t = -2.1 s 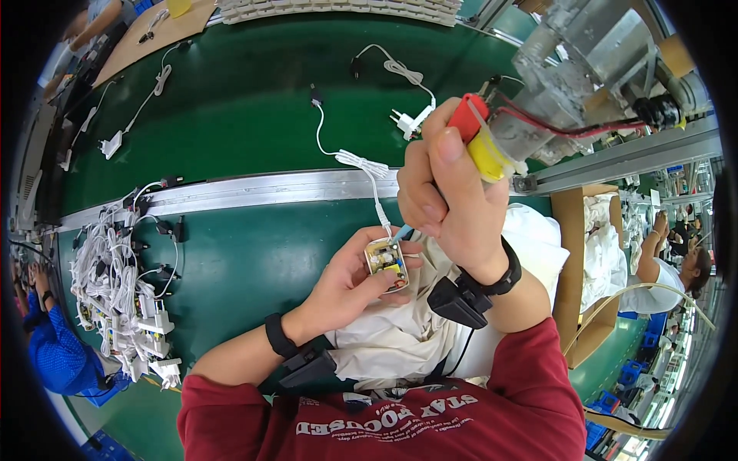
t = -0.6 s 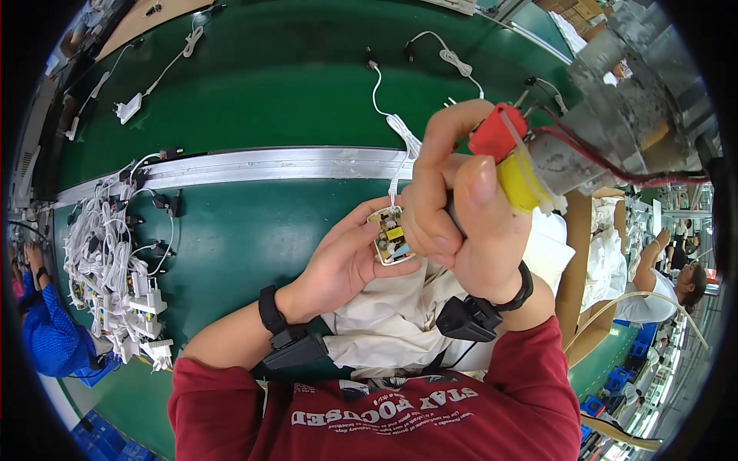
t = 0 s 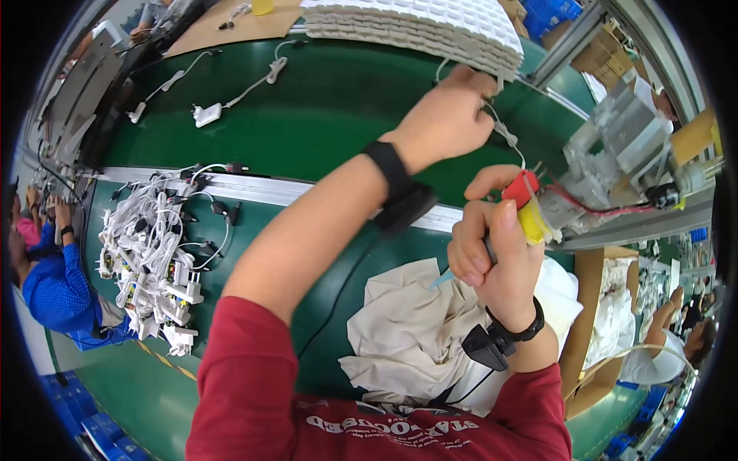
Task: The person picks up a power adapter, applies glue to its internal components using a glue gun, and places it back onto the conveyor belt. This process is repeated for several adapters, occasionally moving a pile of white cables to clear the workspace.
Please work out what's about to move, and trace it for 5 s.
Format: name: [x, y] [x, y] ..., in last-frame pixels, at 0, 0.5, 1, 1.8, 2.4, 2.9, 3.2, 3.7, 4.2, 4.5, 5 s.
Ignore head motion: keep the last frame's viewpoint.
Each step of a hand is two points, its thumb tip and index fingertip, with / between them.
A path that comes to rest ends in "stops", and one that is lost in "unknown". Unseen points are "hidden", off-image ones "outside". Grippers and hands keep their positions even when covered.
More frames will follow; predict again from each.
glue gun with red trigger: [533, 219] [533, 219] [526, 220] [535, 212] [529, 219] [518, 218] [504, 221] [528, 215] [523, 216] [521, 216] [524, 212]
white power adapter with cord: [472, 206] [576, 220] stops
white power adapter with cord: [208, 114] [208, 114] [252, 102] [424, 289] [414, 266] [412, 260] [413, 260] [424, 198] [394, 192] stops
left hand: [488, 114]/[498, 85] [312, 131]/[316, 97] [261, 115]/[259, 110] [427, 292]/[439, 267] [414, 268]/[429, 246] [408, 257]/[429, 240] [405, 254]/[430, 242] [448, 204]/[458, 185] [426, 188]/[430, 136] [138, 255]/[137, 225] [104, 283]/[100, 274]
right hand: [516, 195]/[472, 191] [515, 189]/[475, 190] [506, 193]/[468, 194] [511, 180]/[485, 192] [510, 189]/[478, 199] [498, 183]/[467, 199] [481, 207]/[454, 209] [498, 200]/[464, 187] unknown

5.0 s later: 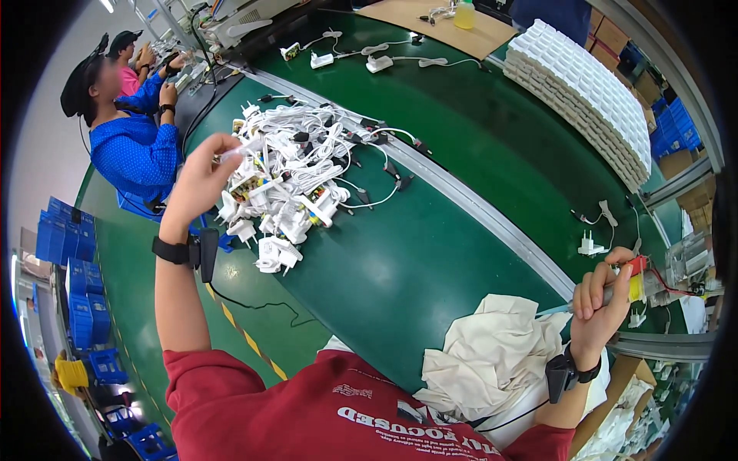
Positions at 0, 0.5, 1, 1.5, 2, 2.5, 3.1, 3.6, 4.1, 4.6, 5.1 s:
white power adapter with cord: hidden hidden hidden [526, 72] [548, 306] [555, 308] [552, 293] [556, 290] [568, 271] [578, 253] [587, 235]
white power adapter with cord: [378, 63] [378, 63] [378, 63] [378, 63] [378, 63] [378, 63] [378, 63] [378, 63] [378, 63] [378, 63] [444, 97]
left hand: [238, 158]/[236, 148] [309, 109]/[299, 93] [307, 104]/[301, 105] [543, 62]/[543, 73] [538, 306]/[546, 296] [534, 322]/[551, 302] [534, 300]/[548, 284] [538, 293]/[551, 283] unknown

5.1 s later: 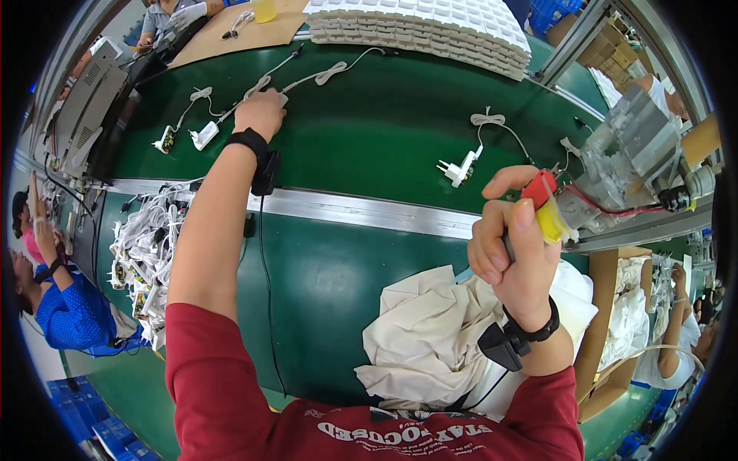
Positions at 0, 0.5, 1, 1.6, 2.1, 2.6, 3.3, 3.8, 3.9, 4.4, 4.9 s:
glue gun with red trigger: [565, 215] [561, 210] [544, 205] [526, 218] [507, 233] [476, 251] [485, 233] [498, 218] [492, 215] [502, 209] [522, 192]
white power adapter with cord: [278, 101] [434, 262] [438, 286] [416, 269] [395, 267] [389, 272] [406, 204] hidden hidden hidden hidden
white power adapter with cord: [204, 136] [204, 136] [204, 136] [204, 136] [204, 136] [204, 136] [204, 136] [204, 136] [221, 137] [325, 152] [429, 283]
left hand: [289, 103]/[274, 89] [427, 249]/[440, 235] [438, 293]/[454, 261] [419, 271]/[436, 243] [407, 263]/[426, 237] [397, 259]/[425, 241] [423, 199]/[442, 176] [330, 134]/[321, 108] [278, 141]/[269, 114] [328, 141]/[328, 137] [420, 284]/[437, 260]

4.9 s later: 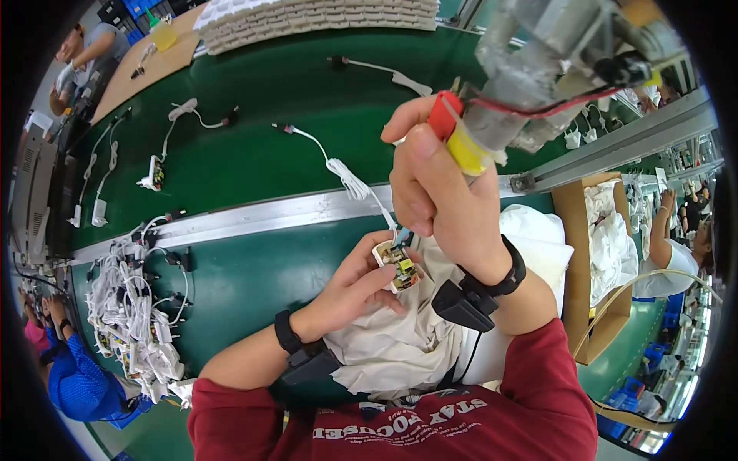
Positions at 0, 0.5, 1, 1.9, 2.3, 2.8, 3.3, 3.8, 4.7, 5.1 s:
glue gun with red trigger: [469, 150] [462, 154] [464, 164] [444, 178] [454, 169] [463, 172] [471, 154] [458, 153] [451, 170] [452, 167]
white power adapter with cord: [397, 265] [381, 268] [366, 252] [369, 248] [373, 246] [363, 144] stops
white power adapter with cord: [152, 174] [152, 174] [152, 174] [152, 174] [152, 174] [152, 174] [276, 194] [360, 259] [332, 239] [336, 237]
left hand: [390, 265]/[401, 237] [390, 280]/[401, 240] [372, 259]/[385, 225] [368, 245]/[390, 219] [371, 242]/[394, 219] [377, 161]/[364, 119] [280, 168]/[297, 168] [392, 278]/[400, 243] [366, 252]/[379, 225] [367, 249]/[383, 224]
right hand: [413, 126]/[393, 135] [416, 131]/[400, 152] [420, 142]/[405, 160] [407, 162]/[393, 175] [418, 145]/[385, 151] [417, 146]/[384, 157] [425, 125]/[397, 138] [416, 128]/[400, 150] [410, 146]/[396, 166] [412, 141]/[391, 159]

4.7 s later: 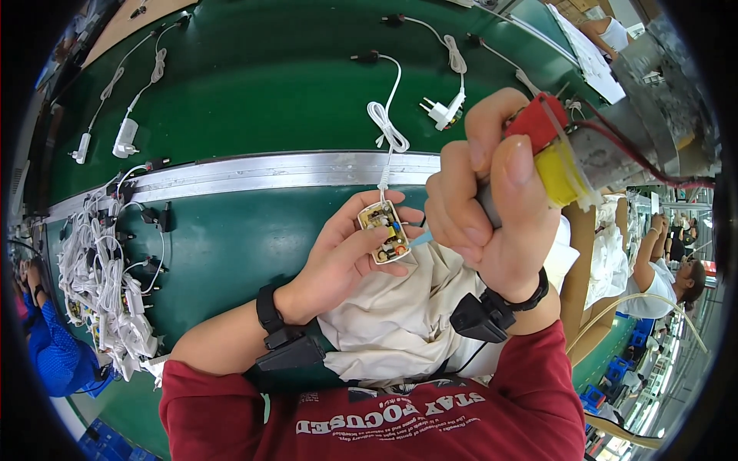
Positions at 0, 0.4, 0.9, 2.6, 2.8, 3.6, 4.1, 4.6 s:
glue gun with red trigger: [562, 173] [565, 171] [554, 192] [561, 147] [559, 145] [581, 156] [576, 169] [561, 187]
white power adapter with cord: [384, 232] [388, 229] [388, 236] [409, 95] stops
white power adapter with cord: [82, 148] [82, 148] [82, 148] [395, 260] [414, 262] [411, 241] [397, 228] [405, 230]
left hand: [383, 227]/[400, 197] [385, 224]/[405, 196] [375, 210]/[412, 195] [388, 218]/[382, 196] [404, 246]/[411, 209] [405, 245]/[418, 206] [389, 227]/[407, 191] [383, 216]/[417, 193]
right hand: [533, 129]/[473, 141] [539, 124]/[469, 130] [525, 160]/[462, 158] [514, 100]/[471, 108] [517, 99]/[473, 109] [554, 108]/[499, 130] [554, 124]/[486, 135] [539, 164]/[464, 144]

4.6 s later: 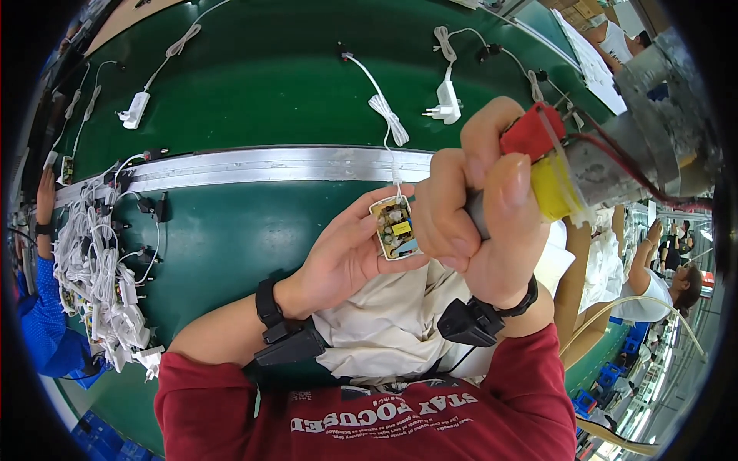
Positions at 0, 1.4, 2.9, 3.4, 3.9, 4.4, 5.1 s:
glue gun with red trigger: [553, 188] hidden [567, 190] [560, 197] [553, 204] [570, 186] [537, 217]
white power adapter with cord: [395, 227] [382, 95] stops
white power adapter with cord: [135, 109] [228, 93] [378, 237] [384, 239] [383, 241] [401, 91] [430, 131]
left hand: [375, 212]/[411, 191] [235, 85]/[261, 82] [377, 234]/[395, 196] [378, 233]/[402, 198] [374, 231]/[402, 201] [394, 94]/[402, 49] [340, 299]/[336, 284]

